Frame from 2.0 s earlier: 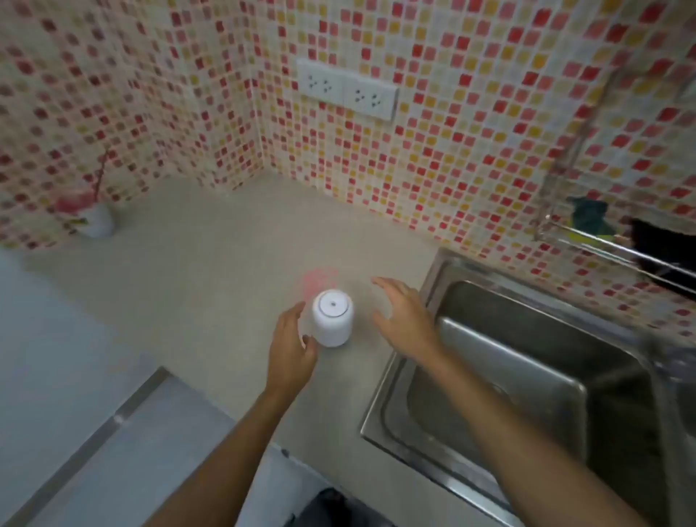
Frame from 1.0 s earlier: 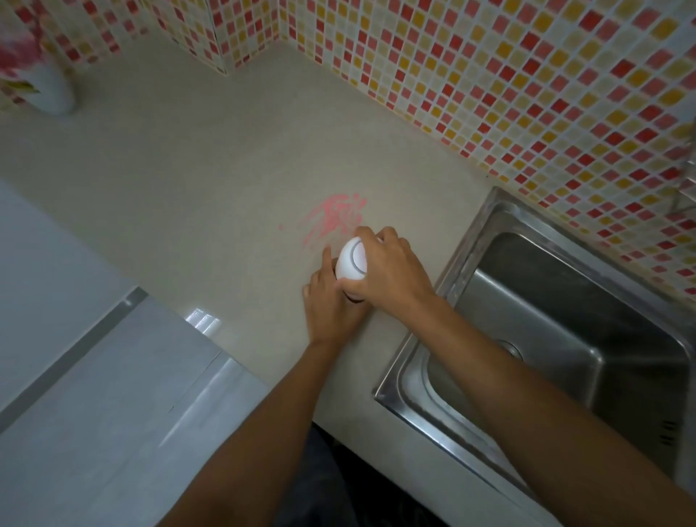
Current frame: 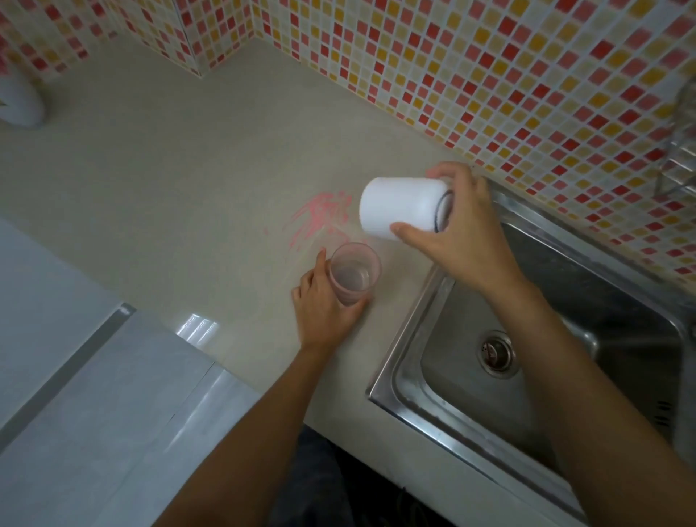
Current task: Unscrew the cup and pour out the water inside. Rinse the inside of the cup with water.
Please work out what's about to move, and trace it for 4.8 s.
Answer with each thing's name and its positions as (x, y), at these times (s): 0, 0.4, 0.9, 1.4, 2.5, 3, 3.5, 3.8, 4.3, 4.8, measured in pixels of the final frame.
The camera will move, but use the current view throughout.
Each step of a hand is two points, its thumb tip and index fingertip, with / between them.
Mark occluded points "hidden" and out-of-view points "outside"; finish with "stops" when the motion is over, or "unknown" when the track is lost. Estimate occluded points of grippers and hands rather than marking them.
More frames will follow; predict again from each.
white cylindrical cup cover: (405, 208) (432, 238) (410, 251) stops
small clear plastic cup: (353, 273) (354, 272) (352, 273) (398, 347) (540, 395) (585, 383) outside outside outside outside
left hand: (373, 292)/(320, 249) (374, 291)/(328, 254) (373, 291)/(329, 255) (411, 371)/(381, 316) (492, 396)/(544, 368) (555, 400)/(575, 362) outside/(693, 341) outside outside outside
right hand: (394, 230)/(427, 176) (431, 249)/(451, 240) (387, 278)/(420, 242) (455, 387)/(479, 358) (584, 469)/(600, 444) (625, 437)/(655, 416) outside outside outside outside

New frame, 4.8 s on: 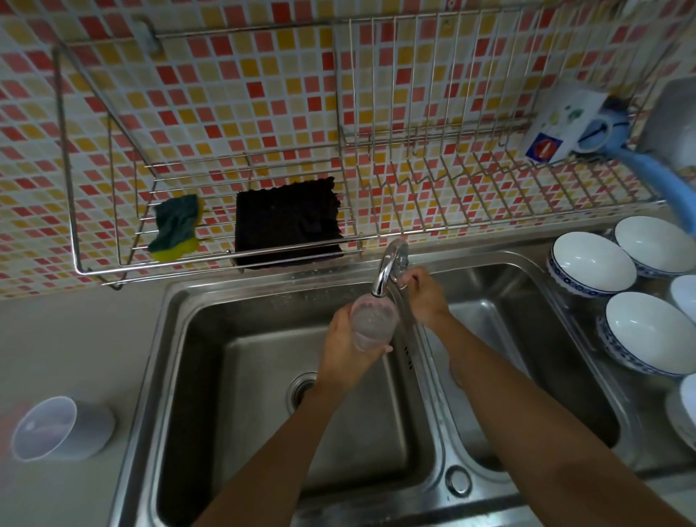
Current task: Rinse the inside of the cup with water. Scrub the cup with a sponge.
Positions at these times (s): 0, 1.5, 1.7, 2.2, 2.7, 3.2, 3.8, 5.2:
small clear plastic cup: (373, 322) (350, 354) (344, 360) (334, 384) (328, 399) (316, 402) (287, 394) (146, 349)
yellow and green sponge: (175, 227) (175, 227) (175, 227) (175, 227) (175, 227) (175, 227) (175, 227) (105, 304)
left hand: (394, 349)/(363, 304) (360, 381)/(340, 336) (359, 388)/(341, 341) (345, 409)/(325, 362) (319, 420)/(317, 378) (299, 406)/(310, 372) (292, 413)/(270, 374) (155, 377)/(125, 331)
right hand: (410, 278)/(405, 281) (406, 374)/(415, 341) (420, 375)/(417, 341) (418, 380)/(415, 344) (418, 386)/(414, 352) (417, 384)/(414, 350) (416, 384)/(414, 347) (127, 303)/(99, 272)

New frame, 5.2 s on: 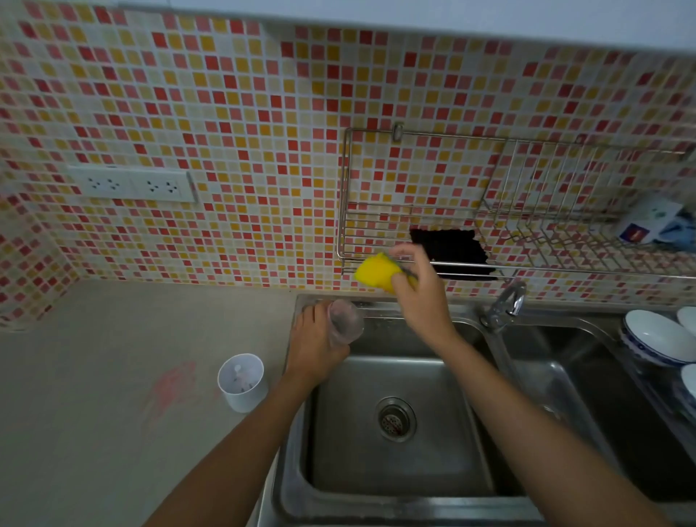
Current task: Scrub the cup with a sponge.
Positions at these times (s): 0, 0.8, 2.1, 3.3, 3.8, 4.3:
small clear plastic cup: (344, 323) (384, 341) (395, 328) (402, 326) (397, 319) (403, 326)
yellow and green sponge: (381, 273) (407, 365) (410, 341) (412, 333) (409, 346) (415, 320)
left hand: (347, 345)/(331, 307) (379, 360)/(379, 321) (411, 359)/(386, 311) (408, 351)/(408, 300) (407, 344)/(400, 299) (405, 349)/(409, 304)
right hand: (394, 275)/(388, 252) (403, 367)/(396, 353) (421, 349)/(408, 338) (431, 354)/(413, 338) (416, 344)/(397, 332) (415, 344)/(395, 332)

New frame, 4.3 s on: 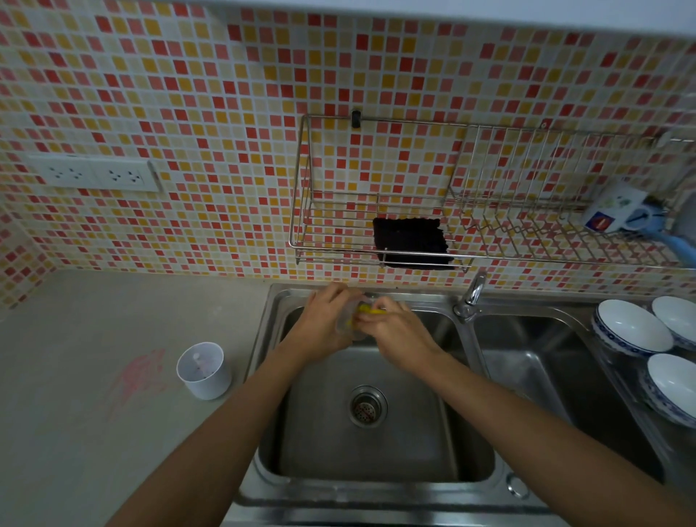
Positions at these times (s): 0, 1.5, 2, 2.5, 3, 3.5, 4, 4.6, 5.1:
yellow and green sponge: (369, 310) (351, 331) (367, 322) (365, 323) (364, 331) (363, 328) (360, 333) (361, 334) (358, 321)
left hand: (358, 338)/(363, 294) (360, 338)/(353, 290) (356, 345)/(364, 297) (351, 346)/(361, 296) (361, 343)/(355, 289) (356, 347)/(361, 295) (352, 346)/(358, 294) (360, 337)/(350, 286) (354, 337)/(359, 288)
right hand: (367, 333)/(348, 322) (364, 333)/(347, 324) (378, 335)/(355, 329) (382, 339)/(364, 330) (369, 336)/(354, 325) (375, 340)/(357, 330) (370, 343)/(354, 328) (367, 332)/(350, 318) (365, 334)/(348, 323)

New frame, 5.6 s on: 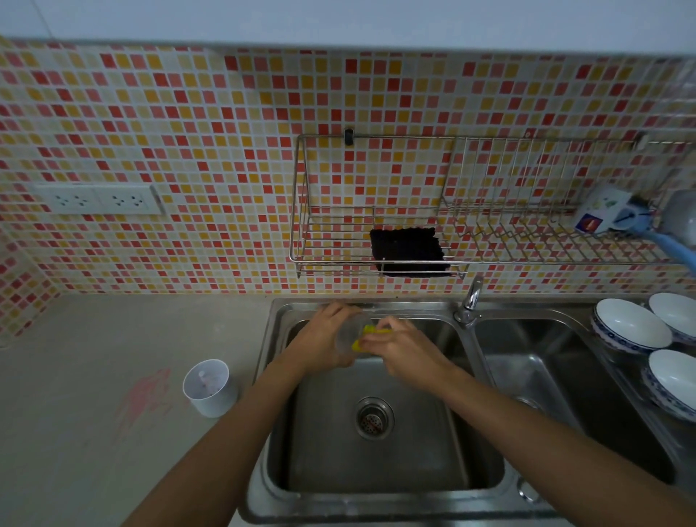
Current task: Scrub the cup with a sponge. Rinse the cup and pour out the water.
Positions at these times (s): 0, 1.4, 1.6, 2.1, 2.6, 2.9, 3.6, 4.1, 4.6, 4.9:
small clear plastic cup: (355, 332) (347, 323) (350, 323) (337, 310) (330, 317) (328, 313) (307, 321) (303, 318) (305, 320) (334, 334)
yellow and green sponge: (368, 337) (360, 329) (363, 325) (350, 331) (343, 324) (348, 336) (354, 274) (341, 247) stops
left hand: (353, 359)/(361, 307) (354, 351)/(355, 297) (356, 350)/(355, 295) (350, 334)/(337, 287) (341, 346)/(334, 294) (338, 341)/(332, 289) (319, 344)/(307, 297) (317, 341)/(302, 294) (320, 340)/(303, 299) (351, 353)/(337, 322)
right hand: (379, 355)/(354, 347) (375, 342)/(357, 332) (378, 344)/(361, 331) (356, 328)/(339, 319) (356, 331)/(335, 323) (352, 331)/(334, 320) (342, 261)/(341, 252) (341, 236)/(341, 238) (335, 235)/(333, 229) (390, 305)/(385, 294)

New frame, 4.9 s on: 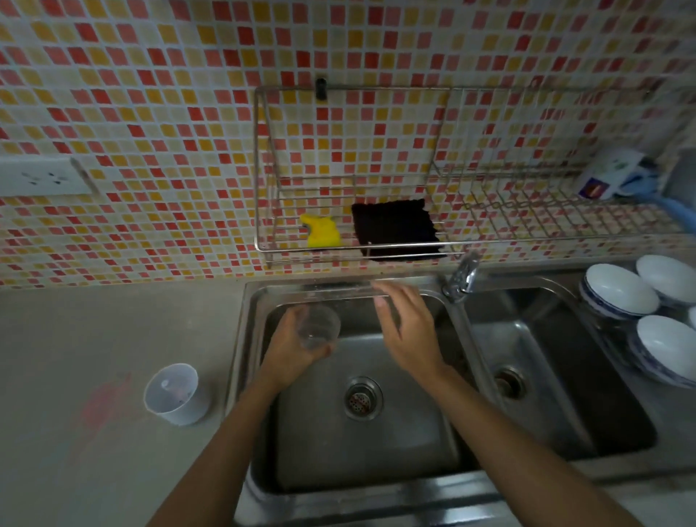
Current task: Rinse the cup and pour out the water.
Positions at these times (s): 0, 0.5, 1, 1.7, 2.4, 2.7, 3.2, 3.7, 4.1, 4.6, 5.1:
small clear plastic cup: (316, 328) (402, 325) (433, 331) (450, 332) (445, 344) (443, 340) (454, 333) (423, 338) (375, 419) (339, 419) (325, 425)
left hand: (336, 349)/(318, 313) (420, 347)/(393, 308) (451, 353)/(424, 314) (466, 357)/(445, 322) (463, 367)/(439, 330) (461, 364)/(438, 327) (470, 356)/(449, 318) (442, 361)/(415, 323) (383, 441)/(373, 392) (362, 441)/(373, 404) (342, 457)/(362, 410)
right hand: (379, 298)/(373, 284) (454, 300)/(466, 290) (459, 319)/(446, 292) (458, 316)/(445, 295) (448, 303)/(449, 298) (465, 291)/(459, 293) (466, 292)/(459, 294) (478, 326)/(479, 314) (421, 445)/(422, 421) (419, 441)/(424, 408) (419, 441)/(424, 408)

